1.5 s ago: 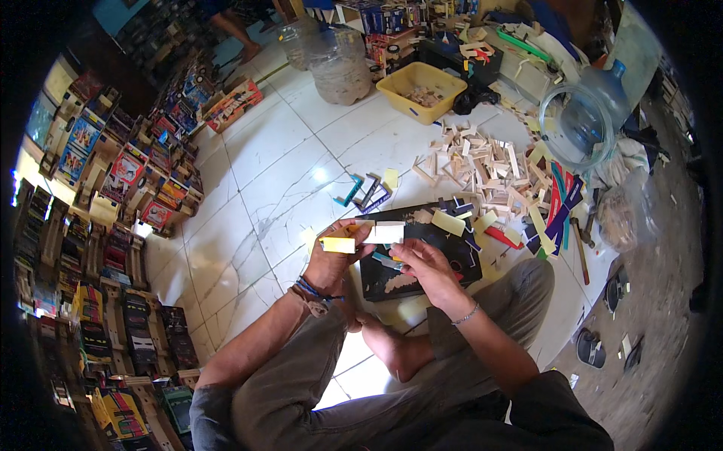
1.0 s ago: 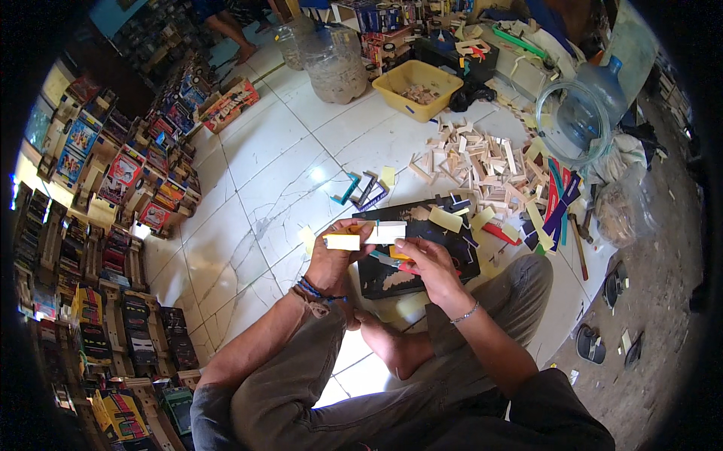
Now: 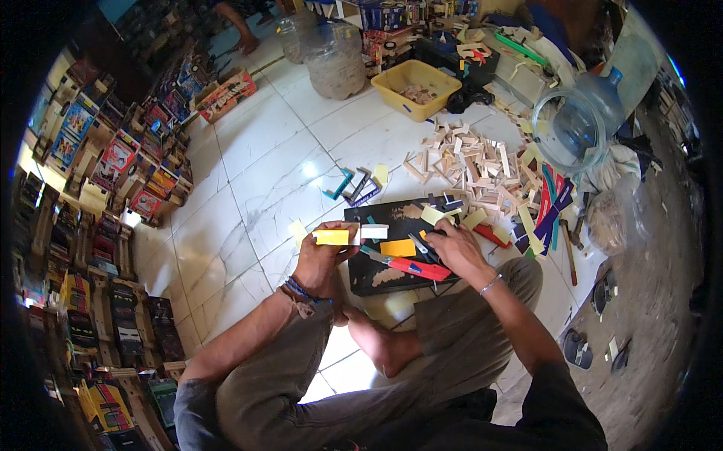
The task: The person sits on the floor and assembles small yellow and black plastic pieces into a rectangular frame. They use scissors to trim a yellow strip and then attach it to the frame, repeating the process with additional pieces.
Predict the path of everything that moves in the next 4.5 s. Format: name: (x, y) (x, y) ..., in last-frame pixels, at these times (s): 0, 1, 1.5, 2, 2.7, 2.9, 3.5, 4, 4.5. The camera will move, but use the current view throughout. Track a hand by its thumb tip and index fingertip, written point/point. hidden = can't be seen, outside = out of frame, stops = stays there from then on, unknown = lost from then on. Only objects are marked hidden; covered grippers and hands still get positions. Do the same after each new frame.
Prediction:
yellow U-shaped frame with black lettering: (351, 235) (361, 239) (356, 243) (354, 243) (374, 221) (373, 222) (376, 216) (383, 218) (382, 221)
small white sticker strip: (435, 232) (414, 220) (399, 195) hidden hidden hidden hidden hidden hidden
left hand: (349, 227)/(350, 225) (360, 230)/(360, 229) (357, 234)/(355, 233) (360, 237)/(356, 232) (374, 245)/(373, 225) (371, 245)/(372, 224) (365, 236)/(374, 219) (373, 246)/(378, 218) (374, 250)/(378, 219)
right hand: (434, 247)/(430, 235) (415, 224)/(412, 225) (412, 198)/(413, 195) (396, 209)/(397, 207) (391, 250)/(388, 242) (386, 243)/(385, 236) (382, 232)/(384, 224) stops

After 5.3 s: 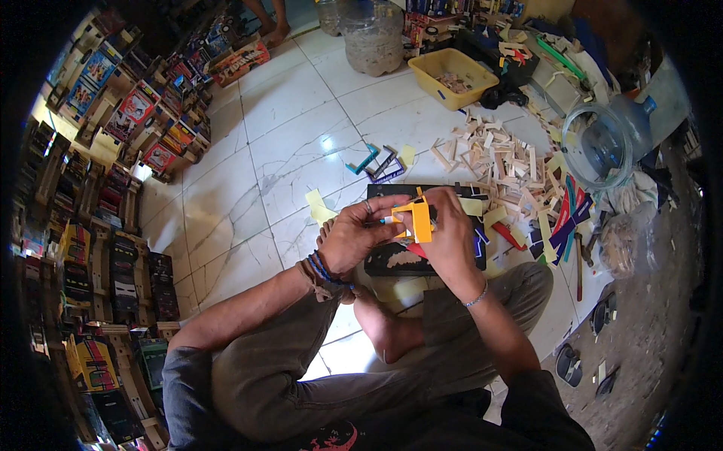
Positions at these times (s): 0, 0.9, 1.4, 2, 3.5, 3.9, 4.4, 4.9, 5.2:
yellow U-shaped frame with black lettering: (415, 216) (391, 209) (392, 202) (375, 193) (365, 204) (364, 220) (387, 238) (411, 236) (439, 206)
left hand: (401, 228)/(405, 198) (385, 214)/(393, 201) (385, 213)/(393, 206) (385, 214)/(393, 198) (387, 214)/(395, 196) (393, 219)/(400, 200) (397, 227)/(407, 204) (397, 235)/(409, 191) (394, 220)/(399, 189)
right hand: (411, 215)/(422, 204) (403, 211)/(404, 204) (400, 209)/(399, 205) (419, 217)/(411, 215) (409, 230)/(400, 229) (404, 229)/(399, 228) (408, 230)/(404, 225) (418, 223)/(415, 218) (422, 221)/(417, 216)

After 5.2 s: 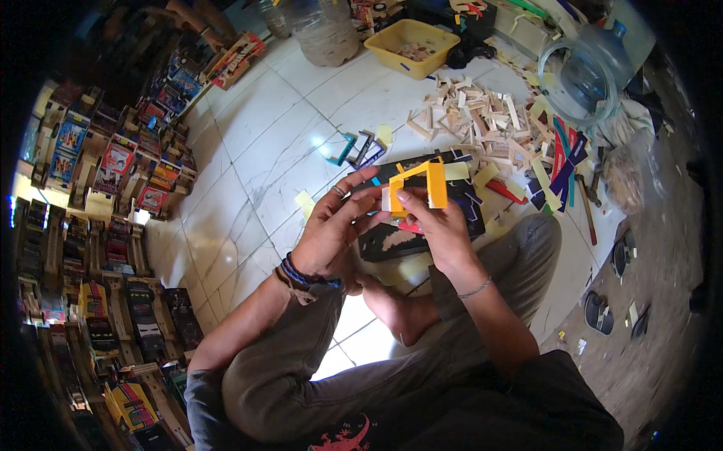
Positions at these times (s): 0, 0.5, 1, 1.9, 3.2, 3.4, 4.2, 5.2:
yellow U-shaped frame with black lettering: (416, 178) (426, 185) (410, 216) (382, 209) (418, 216) (421, 217) (428, 199) (399, 235)
left hand: (370, 204)/(371, 171) (377, 209)/(381, 182) (380, 216)/(387, 203) (380, 211)/(384, 200) (392, 226)/(396, 220) (396, 225)/(398, 220) (411, 227)/(402, 226) (373, 211)/(372, 199)
right hand: (402, 198)/(397, 194) (400, 207)/(389, 203) (405, 208)/(398, 202) (402, 212)/(396, 205) (405, 234)/(403, 232) (403, 236)/(403, 237) (406, 236)/(400, 239) (419, 281)/(421, 264)

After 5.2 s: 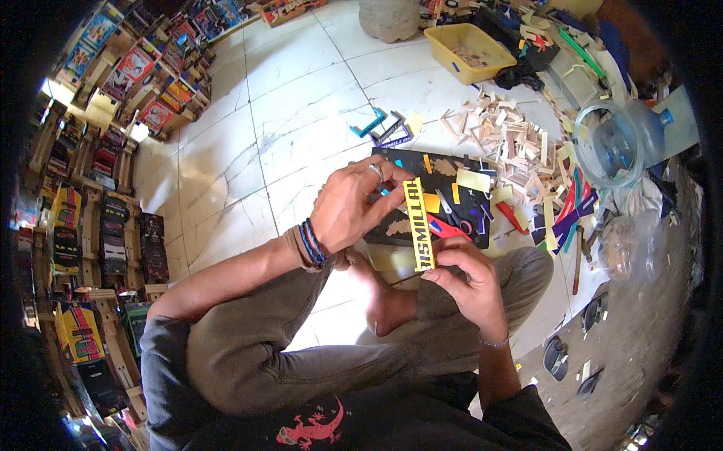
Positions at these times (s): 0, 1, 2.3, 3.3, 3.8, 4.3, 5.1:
yellow U-shaped frame with black lettering: (419, 224) (431, 222) (394, 224) (393, 216) (393, 213) (393, 202) (438, 202)
yellow rectangular sticker sheet: (430, 203) (430, 203) (430, 203) (424, 238) hidden hidden (399, 209)
left hand: (401, 192)/(403, 180) (403, 202)/(401, 184) (370, 222)/(378, 212) (359, 238)/(363, 220) (372, 226)/(374, 214) (374, 219)/(377, 199) (429, 195)/(437, 183)
right hand: (424, 277)/(432, 260) (449, 259)/(444, 248) (429, 235)/(425, 227) (488, 266)/(491, 236) outside outside (436, 224)/(442, 211)

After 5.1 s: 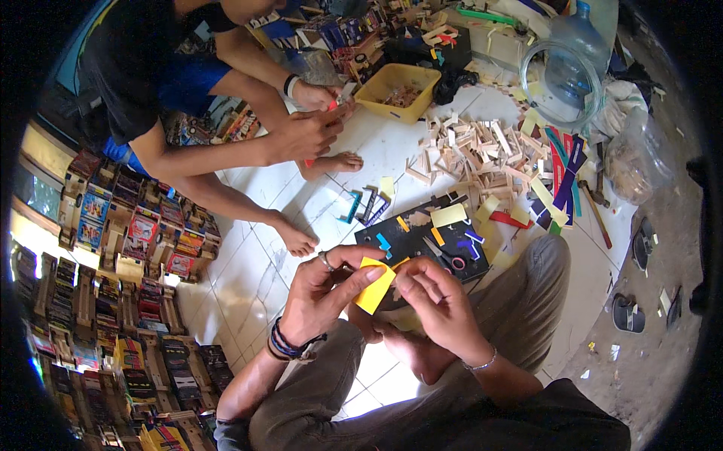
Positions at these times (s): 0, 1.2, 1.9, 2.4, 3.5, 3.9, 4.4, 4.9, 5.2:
yellow rectangular sticker sheet: (374, 285) (368, 293) (362, 288) (364, 291) (366, 294) (371, 297) (360, 276) (397, 273) (413, 311)
pale yellow backing paper: hidden hidden hidden hidden hidden hidden (388, 267) (440, 226) (440, 226)
left hand: (373, 273)/(380, 258) (367, 287)/(373, 271) (370, 285)/(363, 259) (373, 289)/(363, 260) (370, 287)/(358, 257) (374, 282)/(369, 256) (361, 269)/(365, 263) (387, 279)/(387, 271) (390, 297)/(393, 287)
right hand: (396, 289)/(397, 276) (393, 292)/(382, 282) (396, 293)/(387, 284) (393, 294)/(389, 283) (396, 297)/(393, 284) (397, 294)/(392, 285) (413, 275)/(410, 265) (416, 269)/(401, 266) (405, 291)/(390, 307)

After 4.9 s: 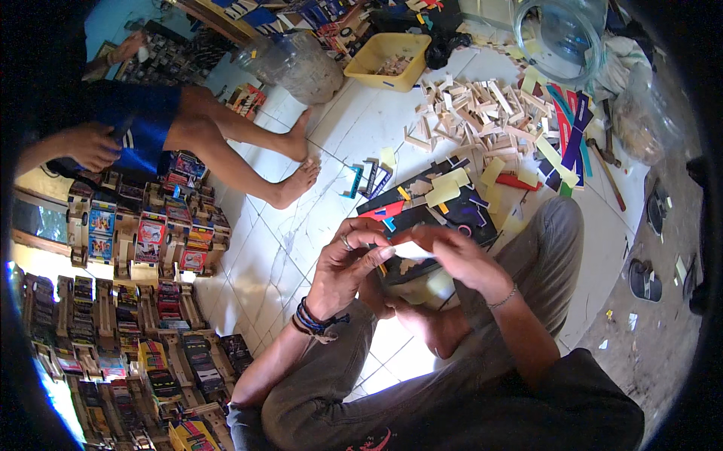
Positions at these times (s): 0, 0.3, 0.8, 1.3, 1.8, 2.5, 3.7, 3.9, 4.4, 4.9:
yellow U-shaped frame with black lettering: (401, 238) (401, 238) (402, 237) (399, 233) (356, 220) (363, 225) (364, 225) (364, 225) (381, 231) (375, 216)
yellow rectangular sticker sheet: (398, 247) (415, 286) (440, 208) (426, 237) (410, 258) (395, 274) (399, 269) (399, 270) (398, 267) (402, 264)
left hand: (386, 255)/(386, 246) (391, 272)/(393, 262) (395, 246)/(392, 233) (387, 243)/(396, 226) (358, 241)/(364, 216) (370, 244)/(372, 217) (370, 243)/(373, 216) (371, 244)/(373, 217) (374, 245)/(377, 217) (364, 232)/(380, 214)
right hand: (418, 241)/(403, 239) (406, 266)/(393, 283) (453, 200)/(441, 201) (429, 229)/(423, 222) (412, 246)/(409, 239) (398, 259)/(400, 254) (400, 249)/(401, 246) (399, 249)/(401, 247) (398, 250)/(396, 251) (398, 247)/(398, 242)

